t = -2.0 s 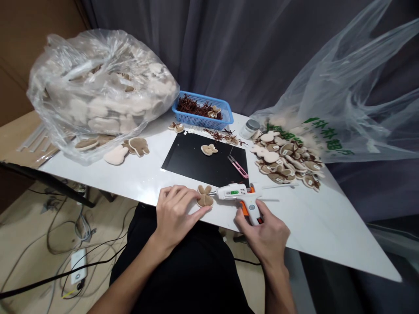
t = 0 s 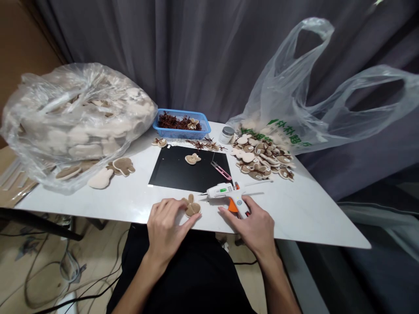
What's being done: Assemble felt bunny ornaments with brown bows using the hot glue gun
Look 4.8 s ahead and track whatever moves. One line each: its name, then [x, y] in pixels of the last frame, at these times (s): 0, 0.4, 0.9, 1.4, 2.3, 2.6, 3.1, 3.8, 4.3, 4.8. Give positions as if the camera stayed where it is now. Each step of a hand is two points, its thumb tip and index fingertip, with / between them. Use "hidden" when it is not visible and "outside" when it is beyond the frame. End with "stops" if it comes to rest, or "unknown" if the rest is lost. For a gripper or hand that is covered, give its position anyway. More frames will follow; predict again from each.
white hot glue gun: [229, 194] [239, 195] [230, 203] [231, 204] [233, 203] [233, 203] [234, 202] [235, 204] [236, 207] [243, 195]
right hand: [220, 205]/[236, 198] [231, 205]/[242, 205] [230, 212]/[237, 207] [230, 212]/[237, 208] [234, 212]/[239, 211] [234, 211]/[239, 212] [235, 212]/[239, 214] [237, 211]/[241, 216] [238, 210]/[244, 219] [240, 203]/[251, 195]

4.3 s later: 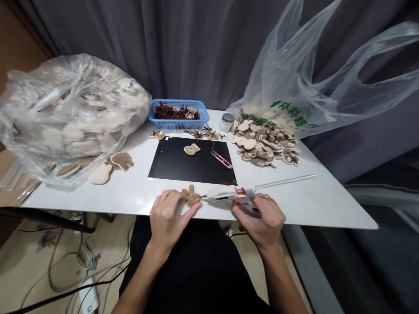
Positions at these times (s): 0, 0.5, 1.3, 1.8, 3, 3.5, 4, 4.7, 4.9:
white hot glue gun: [234, 195] [242, 183] [237, 188] stops
small white label: hidden [207, 193] [208, 192] [208, 200] [192, 200] stops
right hand: [238, 198]/[244, 206] [239, 191]/[251, 183] [211, 189]/[206, 192] [213, 194]/[210, 199] [198, 198]/[195, 200] [204, 214]/[193, 202] [198, 219]/[193, 196] stops

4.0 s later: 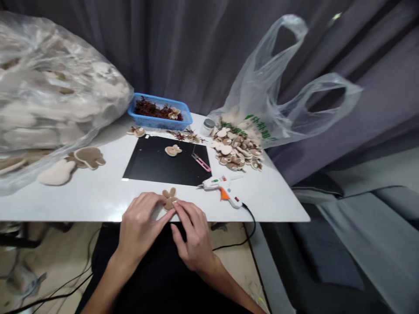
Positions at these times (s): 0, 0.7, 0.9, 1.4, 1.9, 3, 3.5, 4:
small white label: [174, 202] [176, 204] [176, 204] [175, 205] [175, 205] [168, 206] [170, 207] [171, 212]
brown cord bow: hidden hidden hidden hidden hidden [174, 136] [180, 139] [183, 166]
left hand: [173, 204]/[167, 203] [176, 206]/[167, 205] [176, 207]/[166, 206] [177, 209]/[164, 209] [176, 209]/[164, 211] [168, 207]/[159, 212] [168, 208]/[161, 213] [169, 214]/[162, 212]
right hand: [178, 224]/[176, 200] [182, 223]/[178, 202] [180, 223]/[176, 202] [181, 224]/[176, 203] [186, 217]/[181, 199] [172, 139]/[173, 134] [177, 138]/[178, 133] [184, 164]/[183, 167]

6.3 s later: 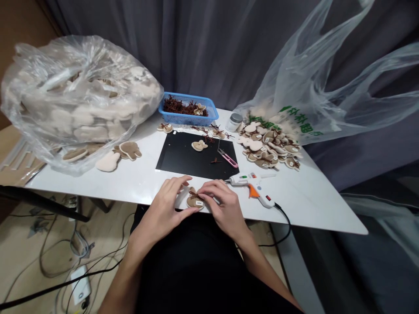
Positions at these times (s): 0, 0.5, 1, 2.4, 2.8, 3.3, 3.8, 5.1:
brown felt bunny: [194, 200] [195, 200] [195, 201] [193, 201] [193, 201] [196, 202] [194, 201] [193, 166]
small white label: [199, 203] [199, 203] [199, 204] [199, 204] [198, 205] [199, 205] [198, 205] [196, 168]
brown cord bow: [196, 194] [195, 194] [195, 195] [193, 195] [193, 196] [195, 197] [193, 195] [192, 163]
left hand: [196, 206]/[192, 180] [195, 205]/[193, 178] [196, 206]/[193, 179] [196, 207]/[195, 185] [195, 207]/[194, 185] [195, 209]/[194, 188] [195, 208]/[194, 188] [188, 170]/[194, 154]
right hand: [202, 192]/[197, 196] [202, 192]/[196, 195] [202, 194]/[195, 196] [197, 194]/[195, 197] [197, 195]/[195, 200] [207, 191]/[200, 193] [198, 194]/[196, 198] [248, 191]/[261, 189]

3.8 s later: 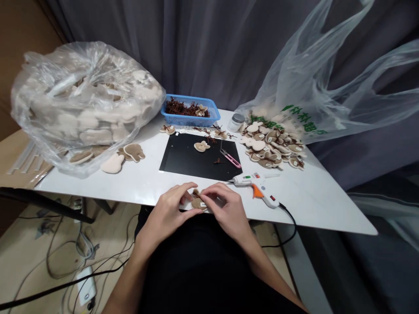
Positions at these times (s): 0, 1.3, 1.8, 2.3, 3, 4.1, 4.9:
white hot glue gun: [256, 185] [255, 186] [269, 179] [284, 172] stops
brown felt bunny: [198, 201] [197, 166] [202, 159] [201, 163] [201, 162] [202, 162] [201, 159]
small white label: [203, 205] [200, 169] [205, 162] [205, 164] [203, 164] stops
brown cord bow: [198, 195] [196, 163] [202, 157] [201, 160] [201, 160] [202, 160] [201, 157]
left hand: [200, 208]/[198, 188] [192, 170]/[197, 155] [202, 165]/[204, 150] [195, 169]/[196, 160] [198, 165]/[196, 166] [194, 164]/[197, 165] [194, 162]/[196, 161]
right hand: [203, 194]/[201, 198] [252, 191]/[266, 188] unknown

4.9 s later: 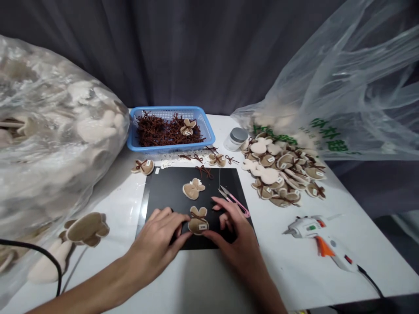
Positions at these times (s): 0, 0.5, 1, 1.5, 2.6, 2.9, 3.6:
brown felt bunny: [198, 222] [189, 208] [196, 202] [190, 203] [192, 203] [194, 203] [192, 209]
small white label: [202, 227] [196, 213] [198, 212] hidden hidden [197, 208] [201, 200]
brown cord bow: [198, 218] [192, 204] [193, 204] [193, 206] [192, 207] [190, 203] [193, 196]
left hand: [188, 230]/[191, 225] [178, 215]/[183, 203] [181, 219]/[186, 214] [179, 224]/[194, 203] [181, 228]/[195, 205] [180, 226]/[193, 204] [170, 208]/[178, 207]
right hand: [205, 225]/[208, 201] [197, 207]/[191, 192] [200, 206]/[193, 200] [197, 208]/[193, 205] [195, 210]/[190, 201] [192, 208]/[187, 199] [198, 205]/[193, 187]

